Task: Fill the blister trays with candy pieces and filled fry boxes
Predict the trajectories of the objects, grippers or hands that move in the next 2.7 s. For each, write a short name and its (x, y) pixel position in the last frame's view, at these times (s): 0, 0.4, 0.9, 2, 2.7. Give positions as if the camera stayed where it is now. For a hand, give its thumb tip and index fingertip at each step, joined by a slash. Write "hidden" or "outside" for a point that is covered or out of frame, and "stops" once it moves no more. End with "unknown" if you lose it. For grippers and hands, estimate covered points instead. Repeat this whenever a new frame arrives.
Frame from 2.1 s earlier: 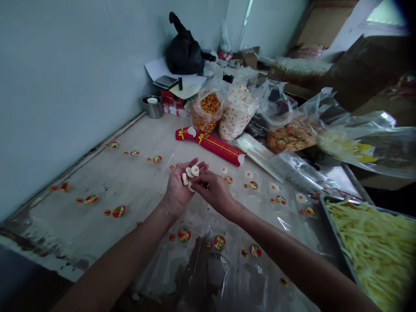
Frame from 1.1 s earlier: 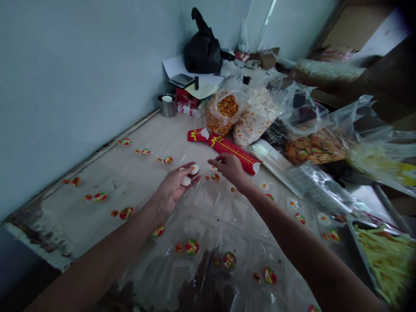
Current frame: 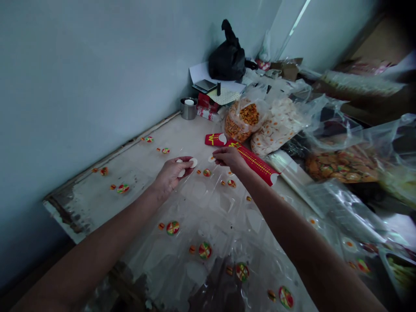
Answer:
first handful of fried-egg candies: (187, 166) (184, 166) (161, 164) (142, 150) (85, 157)
left hand: (197, 163)/(192, 158) (196, 165)/(192, 159) (165, 159)/(169, 153) (147, 150)/(144, 146) (91, 154)/(89, 153)
right hand: (214, 157)/(213, 157) (198, 157)/(203, 162) (189, 154)/(186, 156) (165, 140)/(170, 143) (154, 134)/(154, 136)

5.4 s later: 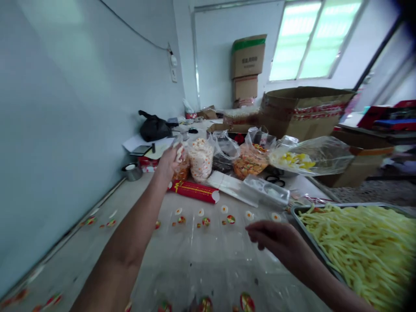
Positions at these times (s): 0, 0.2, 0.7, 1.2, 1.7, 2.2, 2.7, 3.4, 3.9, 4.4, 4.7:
second handful of fried-egg candies: (179, 154) (160, 197) (105, 290) outside outside outside outside outside outside outside outside
fried-egg candy: hidden hidden (118, 260) (110, 246) (65, 283) (60, 283) stops
fried-egg candy: hidden hidden hidden hidden hidden hidden (86, 303) (92, 281) stops
left hand: (184, 142)/(182, 145) (167, 182)/(164, 187) (114, 265)/(122, 261) unknown
right hand: (248, 232)/(244, 234) (202, 221)/(200, 210) (115, 270)/(121, 263) (105, 251)/(110, 247) (67, 280)/(70, 283) (16, 311)/outside (67, 299)/(84, 302) (87, 287)/(86, 287) (75, 301)/(85, 291) (118, 296)/(129, 278) (110, 296)/(124, 283)

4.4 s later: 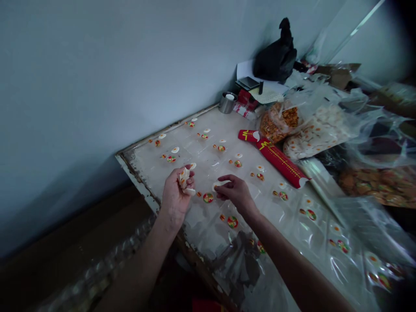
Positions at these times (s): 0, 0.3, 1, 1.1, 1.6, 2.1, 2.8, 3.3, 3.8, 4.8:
second handful of fried-egg candies: (187, 179) (194, 180) (219, 185) (222, 189) (249, 205) (239, 190) (259, 220) (290, 248) (293, 252) (327, 282)
fried-egg candy: hidden hidden hidden hidden hidden hidden hidden (273, 226) (266, 232) hidden
left hand: (185, 169)/(188, 166) (192, 172)/(192, 166) (226, 173)/(227, 174) (229, 178)/(228, 180) (267, 209)/(255, 208) (254, 191)/(247, 189) (269, 224)/(256, 223) (312, 255)/(299, 248) (314, 257)/(296, 243) (356, 304)/(342, 269)
right hand: (215, 186)/(218, 181) (207, 181)/(215, 180) (244, 211)/(240, 213) (238, 218)/(234, 218) (266, 203)/(258, 204) (276, 231)/(269, 219) (261, 224)/(270, 221) (319, 252)/(308, 247) (301, 248)/(300, 248) outside/(351, 306)

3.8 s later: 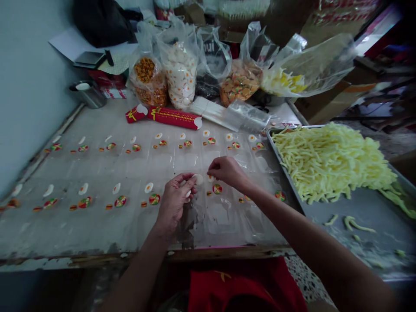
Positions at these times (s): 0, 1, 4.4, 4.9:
second handful of fried-egg candies: (192, 185) (219, 183) hidden hidden
fried-egg candy: (211, 177) hidden (239, 182) (239, 182)
fried-egg candy: hidden (242, 184) (267, 182) (267, 182)
left hand: (200, 177)/(196, 176) (231, 181)/(226, 166) unknown
right hand: (210, 173)/(210, 174) (250, 181)/(240, 182) unknown

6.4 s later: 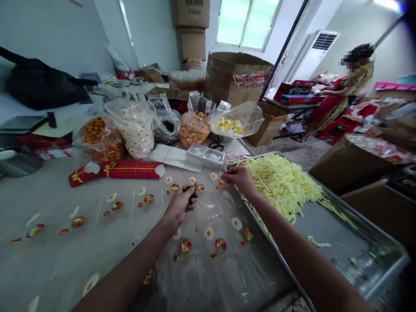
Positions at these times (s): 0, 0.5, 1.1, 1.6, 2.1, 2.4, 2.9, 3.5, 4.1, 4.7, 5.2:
handful of dark brown candies: (190, 195) (199, 186) (182, 190) (178, 198) (153, 189) (151, 195) (140, 209) (121, 216) (88, 229) (75, 243) (54, 250)
left hand: (199, 187)/(195, 190) (206, 180)/(203, 183) (189, 186)/(190, 185) (183, 192)/(182, 190) (149, 177)/(159, 179) (147, 183)/(156, 184) (139, 198)/(141, 198) (117, 202)/(128, 198) (90, 214)/(99, 206) (71, 223)/(80, 221) (45, 233)/(69, 225)
right hand: (220, 176)/(222, 177) (214, 170)/(216, 175) (198, 177)/(201, 178) (184, 188)/(184, 190) (175, 180)/(175, 179) (166, 184)/(165, 185) (153, 199)/(154, 200) (135, 189)/(143, 191) (118, 197)/(122, 196) (86, 229)/(69, 235) (88, 209)/(82, 210)

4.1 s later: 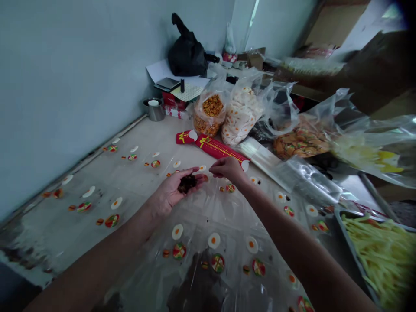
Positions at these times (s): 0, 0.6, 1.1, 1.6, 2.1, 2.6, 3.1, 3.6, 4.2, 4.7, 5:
handful of dark brown candies: (187, 183) (178, 188) (165, 183) (163, 190) (139, 183) (132, 186) (112, 185) (104, 191) (108, 189) (108, 188) (101, 181)
left hand: (193, 172)/(199, 169) (180, 171)/(186, 174) (165, 168)/(177, 171) (165, 173)/(173, 175) (137, 168)/(152, 168) (132, 170)/(142, 171) (108, 169)/(126, 168) (106, 174)/(121, 171) (111, 172)/(118, 170) (114, 171)/(114, 176) (101, 165)/(110, 166)
right hand: (210, 169)/(212, 169) (188, 183)/(178, 180) (187, 165)/(184, 163) (175, 188)/(163, 185) (164, 156)/(164, 157) (140, 176)/(134, 174) (139, 151)/(140, 151) (120, 169)/(125, 173) (111, 172)/(122, 179) (119, 178)/(112, 178) (115, 154)/(114, 152)

